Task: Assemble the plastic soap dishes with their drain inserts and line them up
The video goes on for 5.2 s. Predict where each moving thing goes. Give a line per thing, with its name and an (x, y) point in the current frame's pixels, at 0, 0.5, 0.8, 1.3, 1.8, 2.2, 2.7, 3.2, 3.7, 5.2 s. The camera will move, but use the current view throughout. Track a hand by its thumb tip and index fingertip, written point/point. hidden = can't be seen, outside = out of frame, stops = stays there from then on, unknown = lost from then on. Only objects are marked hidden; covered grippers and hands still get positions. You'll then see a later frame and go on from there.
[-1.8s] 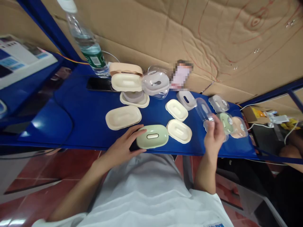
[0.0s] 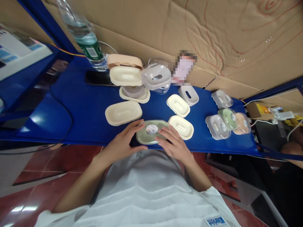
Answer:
green drain insert: (152, 132) (151, 132) (152, 133) (197, 124) (210, 95) stops
clear lid with sticker: (152, 131) (151, 130) (152, 130) (199, 123) (211, 94) stops
cream soap dish base: (182, 127) (182, 127) (182, 127) (182, 127) (182, 127) (182, 127) (172, 130) (161, 126) (160, 128) (158, 125)
grey drain insert: (188, 95) (188, 95) (188, 95) (188, 95) (188, 95) (188, 95) (188, 95) (190, 94) (160, 115) (158, 125)
clear lid with sticker: hidden hidden hidden hidden hidden hidden hidden hidden (158, 74) (158, 65)
left hand: (147, 145)/(145, 124) (147, 144)/(144, 123) (146, 145)/(142, 122) (140, 136)/(140, 121) (139, 135)/(143, 129) (146, 138)/(149, 132) (160, 136)/(165, 134) (152, 134)/(154, 128) (149, 130)/(151, 115) (152, 136)/(155, 132)
right hand: (160, 143)/(152, 139) (160, 142)/(152, 138) (158, 145)/(154, 135) (193, 139)/(209, 132) (208, 101)/(215, 92) (193, 107)/(193, 101) (179, 112)/(175, 107) (191, 101)/(190, 98) (171, 130)/(167, 125) (157, 70)/(148, 66)

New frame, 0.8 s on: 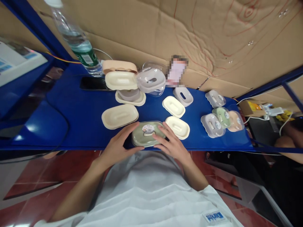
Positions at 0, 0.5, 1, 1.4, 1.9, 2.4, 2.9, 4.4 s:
green drain insert: (149, 134) (191, 123) (203, 95) stops
clear lid with sticker: (149, 132) (193, 122) (204, 94) stops
cream soap dish base: (178, 127) (178, 127) (178, 127) (178, 127) (168, 130) (158, 127) (156, 129) (154, 126)
grey drain insert: (183, 96) (183, 96) (183, 96) (183, 96) (183, 96) (185, 95) (156, 116) (154, 126)
clear lid with sticker: hidden hidden hidden hidden hidden hidden (152, 78) (151, 70)
left hand: (143, 147)/(139, 124) (138, 138)/(137, 123) (137, 137)/(140, 131) (143, 139)/(146, 134) (158, 137)/(162, 135) (149, 135)/(151, 130) (146, 132)/(147, 117) (149, 138)/(152, 133)
right hand: (156, 146)/(151, 136) (189, 138)/(203, 130) (202, 101)/(208, 92) (188, 108)/(187, 101) (175, 113)/(171, 108) (186, 102)/(185, 99) (168, 131)/(163, 126) (151, 74)/(142, 70)

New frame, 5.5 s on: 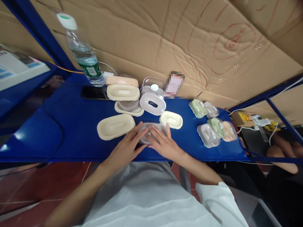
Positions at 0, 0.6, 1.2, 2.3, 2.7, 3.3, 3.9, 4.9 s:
cream soap dish base: (171, 120) (171, 120) (153, 131) (151, 133) (152, 136) hidden hidden hidden
cream soap dish base: (116, 126) (116, 126) (116, 126) (116, 126) (116, 126) (116, 126) (116, 126) (148, 135)
grey drain insert: (153, 134) (188, 109) stops
grey drain insert: (152, 104) (152, 104) (152, 104) (150, 132) (152, 136) (153, 136) (152, 135) (188, 129)
clear lid with sticker: (153, 132) (189, 108) (189, 111) stops
clear lid with sticker: hidden hidden hidden (153, 99) (158, 106) (155, 134) (153, 134) (188, 129)
left hand: (145, 144)/(148, 129) (146, 147)/(151, 138) (147, 147)/(154, 139) (145, 144)/(150, 137) (146, 147)/(151, 143) (146, 146)/(152, 134) (145, 145)/(148, 134) (140, 151)/(145, 145)
right hand: (149, 145)/(145, 135) (188, 115)/(189, 106) (157, 138)/(153, 129) (159, 126)/(152, 121) (156, 115)/(160, 101) (160, 147)/(155, 131) (157, 145)/(152, 131) (155, 135)/(150, 126)

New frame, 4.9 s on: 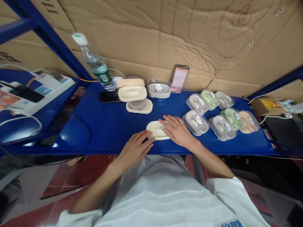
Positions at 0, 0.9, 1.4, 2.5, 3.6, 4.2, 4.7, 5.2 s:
grey drain insert: (159, 90) (159, 90) (161, 96) (157, 134) (159, 132) (156, 131) (118, 125) (116, 123)
clear lid with sticker: (159, 87) (162, 98) (149, 117) (149, 117) (158, 130) (156, 129) (117, 123) (116, 122)
left hand: (151, 144)/(156, 139) (150, 139)/(150, 138) (152, 145)/(152, 145) (155, 147)/(156, 139) (151, 146)/(155, 142) (152, 144)/(155, 139) (115, 136)/(112, 131) (131, 126)/(135, 125)
right hand: (164, 129)/(158, 121) (165, 104)/(163, 104) (164, 109)/(161, 99) (165, 146)/(159, 141) (167, 144)/(163, 131) (166, 143)/(165, 128) (166, 141)/(161, 134) (157, 131)/(148, 125)

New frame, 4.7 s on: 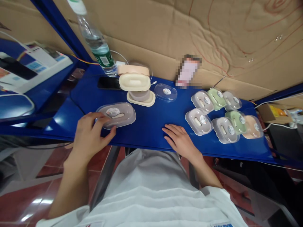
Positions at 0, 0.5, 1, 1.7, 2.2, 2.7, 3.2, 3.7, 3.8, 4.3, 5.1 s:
cream soap dish base: (141, 100) (141, 100) (139, 106) (153, 127) (152, 121) (151, 131) (148, 129) (150, 130) (150, 131) (149, 128) hidden
cream soap dish base: (134, 82) (134, 82) (134, 82) (134, 82) (134, 82) (134, 82) (152, 109) (154, 104) (150, 103) (147, 105) (147, 105)
grey drain insert: (116, 115) (114, 113) (102, 112) stops
grey drain insert: (140, 95) (140, 95) (141, 102) (155, 116) (152, 120) (152, 130) (149, 129) (151, 130) (151, 131) (151, 127) (153, 131)
clear lid with sticker: (115, 113) (113, 112) (102, 111) stops
clear lid with sticker: (166, 92) (166, 92) (166, 92) (166, 92) (166, 92) (166, 92) (166, 92) (166, 92) (166, 92) (167, 97) (154, 130)
left hand: (113, 127)/(110, 121) (130, 118)/(134, 118) (136, 126)/(141, 124) (146, 129)/(142, 116) (145, 130)/(146, 124) (149, 139)/(146, 138) (146, 138)/(143, 139) (146, 140)/(146, 140) (146, 140)/(146, 140) (146, 138)/(147, 128) (149, 141)/(148, 121)
right hand: (165, 138)/(161, 130) (157, 127)/(149, 119) (144, 106)/(142, 102) (162, 126)/(163, 121) (156, 135)/(157, 127) (167, 121)/(159, 119) (163, 121)/(159, 113) (166, 112)/(160, 110) (165, 106)/(158, 101) (167, 106)/(168, 98) (162, 143)/(155, 132)

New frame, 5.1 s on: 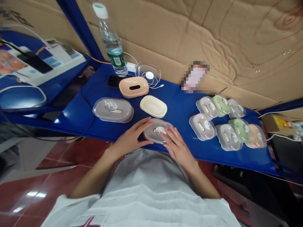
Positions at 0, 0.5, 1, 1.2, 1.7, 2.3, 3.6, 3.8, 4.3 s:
cream soap dish base: (153, 107) (153, 105) (159, 129) (159, 129) (165, 128) (167, 127) (168, 129) (168, 129) hidden
grey drain insert: (158, 132) (174, 127) (170, 89) stops
peach drain insert: (134, 87) (134, 87) (134, 87) (134, 87) (151, 94) (168, 126) (168, 128) (168, 128) (170, 131)
clear lid with sticker: (159, 131) (175, 127) (171, 87) stops
clear lid with sticker: (149, 75) (149, 75) (149, 75) (149, 75) (149, 75) (149, 75) (150, 75) (163, 99) (176, 129)
left hand: (153, 142)/(153, 122) (155, 130)/(157, 114) (153, 143)/(161, 138) (144, 124)/(151, 113) (148, 106)/(154, 106) (157, 135)/(168, 132) (146, 80)/(148, 78) (147, 104)/(160, 95) (167, 131)/(184, 124)
right hand: (165, 145)/(160, 133) (175, 141)/(177, 130) (166, 137)/(165, 122) (164, 143)/(161, 134) (171, 141)/(168, 132) (173, 140)/(169, 130) (171, 209)/(161, 210) (164, 191)/(155, 189) (173, 135)/(177, 131)

